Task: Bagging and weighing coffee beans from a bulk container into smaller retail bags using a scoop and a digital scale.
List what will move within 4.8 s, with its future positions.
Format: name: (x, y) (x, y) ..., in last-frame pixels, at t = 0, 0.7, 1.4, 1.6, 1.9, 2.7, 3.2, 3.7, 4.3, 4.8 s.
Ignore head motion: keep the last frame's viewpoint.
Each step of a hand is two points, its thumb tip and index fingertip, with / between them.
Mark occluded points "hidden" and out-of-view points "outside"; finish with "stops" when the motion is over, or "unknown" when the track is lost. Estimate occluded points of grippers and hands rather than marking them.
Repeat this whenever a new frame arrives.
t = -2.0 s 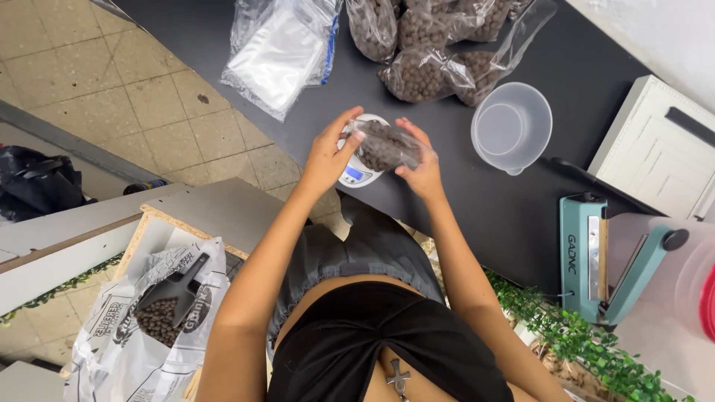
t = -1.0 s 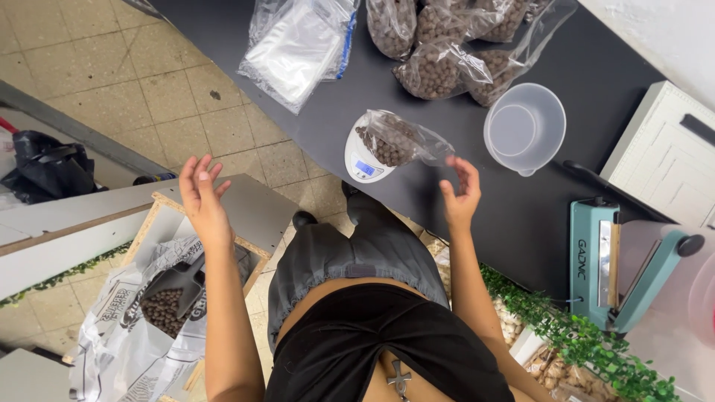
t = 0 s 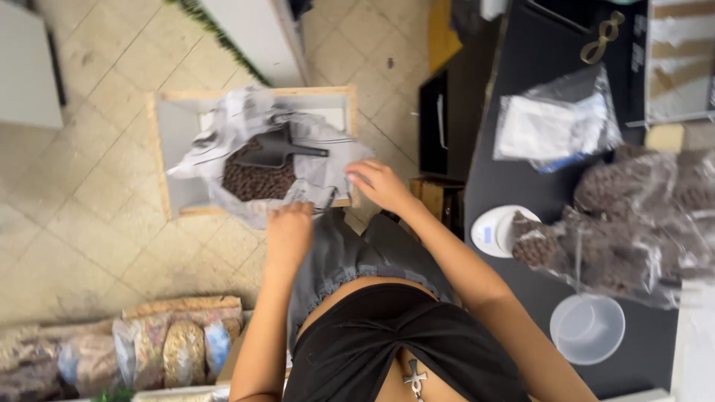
clear plastic bag of brown beans: (544, 246) (544, 246) (544, 246) (544, 246) (544, 246) (544, 246) (550, 245) (568, 251) (565, 252) (544, 243)
black plastic scoop: (271, 148) (281, 158) (294, 165) (305, 169) (352, 186) (537, 315) (551, 318) (574, 318) (593, 323) (667, 386)
left hand: (307, 217)/(308, 210) (310, 227)/(315, 219) (316, 226)/(321, 219) (322, 232)/(323, 226) (308, 210)/(318, 203) (568, 243)/(589, 241) (561, 227)/(576, 232) (561, 231)/(582, 246) (565, 238)/(581, 249) (627, 204)/(636, 202)
right hand: (352, 174)/(345, 170) (311, 167)/(312, 155) (343, 181)/(352, 175) (357, 189)/(365, 183) (402, 216)/(410, 209) (524, 390)/(538, 390) (542, 394)/(556, 399) (574, 401)/outside outside outside

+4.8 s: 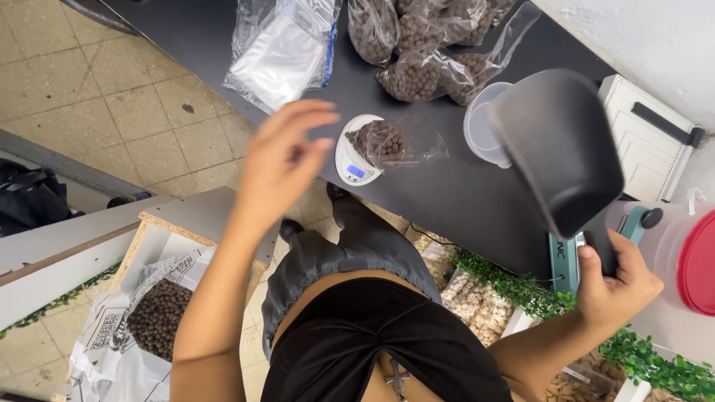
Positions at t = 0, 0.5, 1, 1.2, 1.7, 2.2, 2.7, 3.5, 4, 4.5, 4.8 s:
black plastic scoop: (561, 154) (585, 115) (303, 197) (199, 289) (189, 315) (197, 310) (197, 316) (214, 291) (214, 289) stops
left hand: (327, 139)/(338, 119) (138, 220)/(128, 210) (142, 345)/(130, 333) (217, 349)/(210, 342) (237, 374)/(233, 357) (229, 376)/(225, 363) (233, 364)/(231, 354) (239, 364)/(237, 351) stops
right hand: (588, 246)/(597, 234) (592, 219)/(598, 208) (387, 227)/(393, 196) (261, 263)/(252, 247) (207, 294)/(197, 287) (209, 294)/(199, 290) (218, 289)/(203, 286) (243, 262)/(228, 256) (246, 261)/(230, 254) stops

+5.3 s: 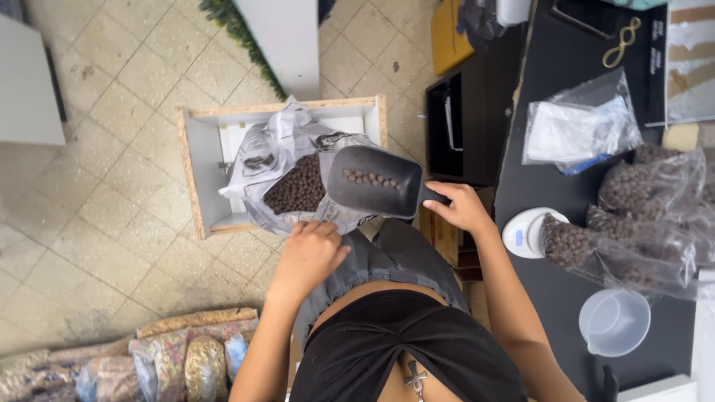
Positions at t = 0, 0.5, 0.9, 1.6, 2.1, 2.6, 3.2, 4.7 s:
black plastic scoop: (378, 182) (510, 241) (598, 328) (615, 320) (642, 347) (669, 378) (657, 326) (323, 155)
left hand: (345, 249)/(337, 242) (436, 198)/(441, 184) (618, 263)/(631, 261) (604, 249)/(630, 249) (640, 261)/(653, 255) (528, 142)/(540, 129) (490, 135)/(499, 121) (454, 173)/(452, 161)
right hand: (425, 202)/(422, 185) (565, 306)/(573, 285) outside/(629, 400) (646, 399)/(657, 394) outside outside (660, 395)/(677, 398) (580, 278)/(610, 273)

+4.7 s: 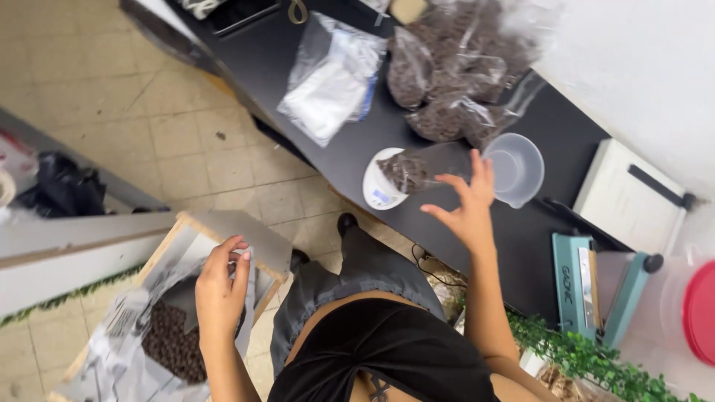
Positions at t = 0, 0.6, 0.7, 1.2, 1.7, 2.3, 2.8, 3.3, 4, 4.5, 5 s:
clear plastic bag of brown beans: (417, 170) (477, 168) (517, 170) (538, 88) (510, 106) stops
small clear plastic bag: hidden hidden hidden hidden hidden hidden (327, 100) (330, 92) (342, 66) (372, 44) (356, 98)
left hand: (245, 255)/(243, 241) (319, 214)/(317, 204) (325, 207)/(324, 197) (362, 163)/(362, 154) (341, 179)/(342, 172) (327, 157)/(320, 134) (324, 158)/(320, 138) (325, 156)/(324, 134) (325, 153)/(324, 131) (324, 157)/(322, 132) (318, 105)/(318, 96)
right hand: (423, 207)/(438, 180) (553, 158)/(553, 166) (595, 148)/(594, 156) (581, 79)/(582, 85) (552, 81)/(555, 75) (360, 75)/(360, 56) (344, 97)/(354, 80) (369, 62)/(363, 63) (369, 23)/(371, 26) outside/(378, 7) (332, 67)/(331, 65)

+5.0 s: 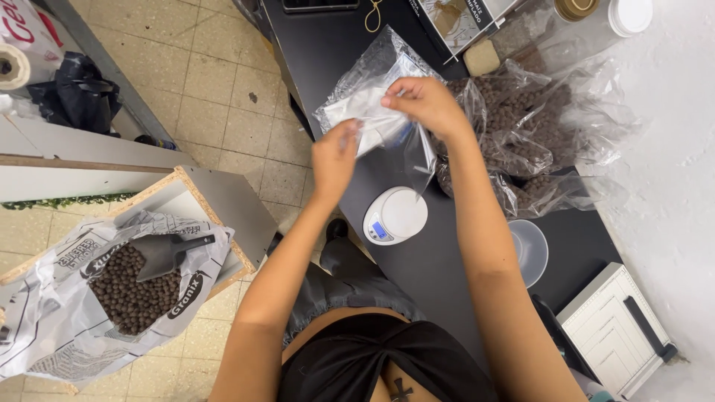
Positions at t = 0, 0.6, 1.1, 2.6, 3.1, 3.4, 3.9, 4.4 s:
small clear plastic bag: (397, 140) (283, 156) (258, 198) (161, 290) (150, 294) (145, 301) (152, 296) (128, 296)
left hand: (356, 129)/(360, 121) (270, 177)/(292, 164) (227, 236)/(257, 216) (99, 359)/(85, 336) (156, 306)/(157, 302) (139, 324)/(139, 325) (133, 321)/(116, 314) (118, 331)/(99, 305)
right hand: (386, 101)/(386, 98) (411, 84)/(415, 86) (307, 169)/(293, 159) (214, 221)/(223, 226) (177, 297)/(189, 288) (183, 272)/(181, 268) (174, 276)/(166, 268) (163, 277)/(143, 285)

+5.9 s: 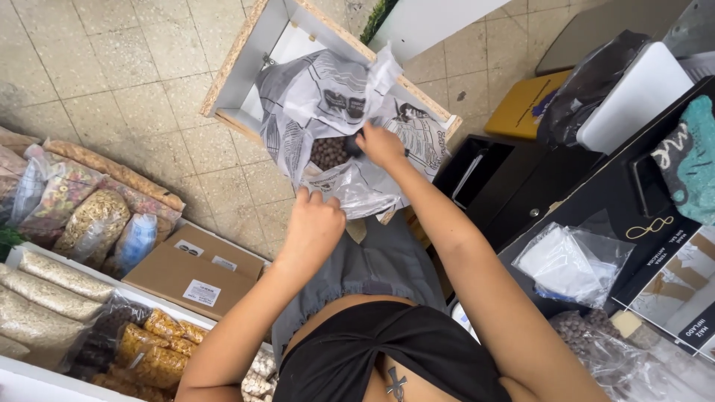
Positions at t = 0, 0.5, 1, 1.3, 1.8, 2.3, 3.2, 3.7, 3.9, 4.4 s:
black plastic scoop: (352, 145) (346, 152) (377, 146) (387, 161) (393, 179) (392, 188) (375, 153) (348, 162) (342, 159) (354, 157)
small clear plastic bag: (352, 188) (371, 188) (347, 168) (338, 153) (341, 143) (340, 146) (319, 143) (321, 127) stops
left hand: (333, 215)/(334, 218) (370, 199)/(350, 212) (341, 184)/(340, 182) (338, 164)/(339, 158) (341, 162)/(342, 154) (345, 169)/(348, 158) (336, 147)/(336, 148) (336, 137)/(336, 148) (335, 134)/(336, 145) (322, 119)/(327, 124)
right hand: (355, 137)/(365, 136) (356, 138)/(357, 141) (401, 134)/(411, 153) (426, 154)/(423, 146) (431, 179)/(429, 156) (430, 185)/(435, 160) (391, 149)/(402, 147) (356, 155)/(359, 132) (349, 139)/(356, 119) (373, 154)/(379, 146)

